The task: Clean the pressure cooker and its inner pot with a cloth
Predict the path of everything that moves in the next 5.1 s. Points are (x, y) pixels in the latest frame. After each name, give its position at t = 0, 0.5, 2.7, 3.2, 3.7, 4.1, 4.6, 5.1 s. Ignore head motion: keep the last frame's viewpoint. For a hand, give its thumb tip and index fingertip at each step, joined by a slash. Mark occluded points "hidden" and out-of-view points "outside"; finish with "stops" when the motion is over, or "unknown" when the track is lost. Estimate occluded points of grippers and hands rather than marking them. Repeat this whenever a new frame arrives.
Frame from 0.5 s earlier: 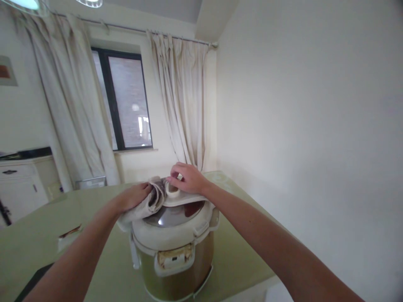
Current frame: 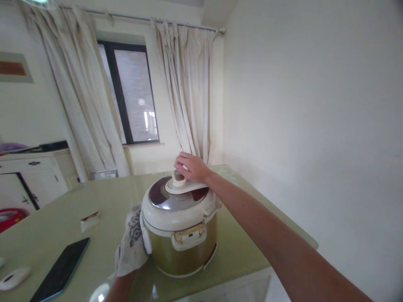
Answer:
beige patterned cloth: (160, 225) (164, 269) hidden hidden (165, 193) (161, 192) (181, 221) (178, 216)
white and gold pressure cooker: (181, 225) (187, 225) stops
right hand: (174, 165)/(176, 169) (178, 162)/(182, 165) (180, 162)/(183, 172) (179, 165)/(187, 173) (179, 166)/(188, 173) (179, 165)/(187, 172) (182, 164)/(190, 170) (194, 173)/(190, 173)

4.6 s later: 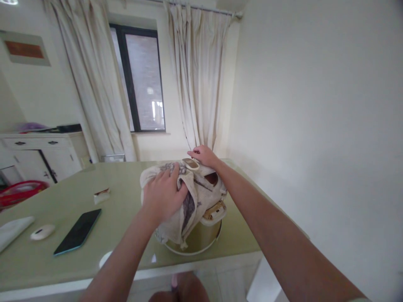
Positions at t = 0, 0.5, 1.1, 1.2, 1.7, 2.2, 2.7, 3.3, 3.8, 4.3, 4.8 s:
beige patterned cloth: (181, 201) (179, 195) (174, 185) (192, 172) (202, 175) (193, 187) (212, 183) (204, 174) (214, 175) (204, 177) (209, 178)
right hand: (186, 152)/(193, 159) (196, 161)/(193, 161) (175, 208)/(171, 172) (198, 189)/(194, 160) (192, 176)/(208, 161) (182, 193)/(193, 170) (202, 182)/(212, 167) (192, 173)/(206, 160) (201, 173)/(212, 162) (187, 186)/(199, 165) (190, 183)/(203, 164)

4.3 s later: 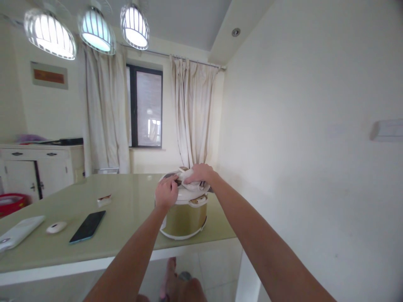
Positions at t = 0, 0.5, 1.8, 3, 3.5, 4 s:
beige patterned cloth: (195, 180) (199, 180) (202, 178) (203, 178) (199, 180) (185, 184)
right hand: (183, 185)/(192, 171) (185, 182)/(195, 171) (195, 172)/(204, 171) (194, 172)/(203, 171) (190, 178)/(199, 173) (176, 187)/(185, 176)

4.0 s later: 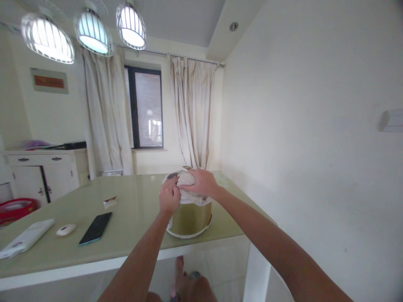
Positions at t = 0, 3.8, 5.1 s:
beige patterned cloth: (189, 184) hidden (221, 233)
right hand: (180, 187)/(188, 176) (180, 166)/(183, 169) (182, 168)/(183, 166)

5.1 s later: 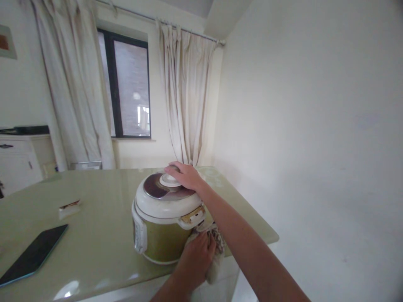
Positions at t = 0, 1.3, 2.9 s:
beige patterned cloth: (213, 248) hidden (155, 183)
right hand: (164, 169)/(167, 165) (170, 162)/(167, 161) (184, 153)/(174, 168)

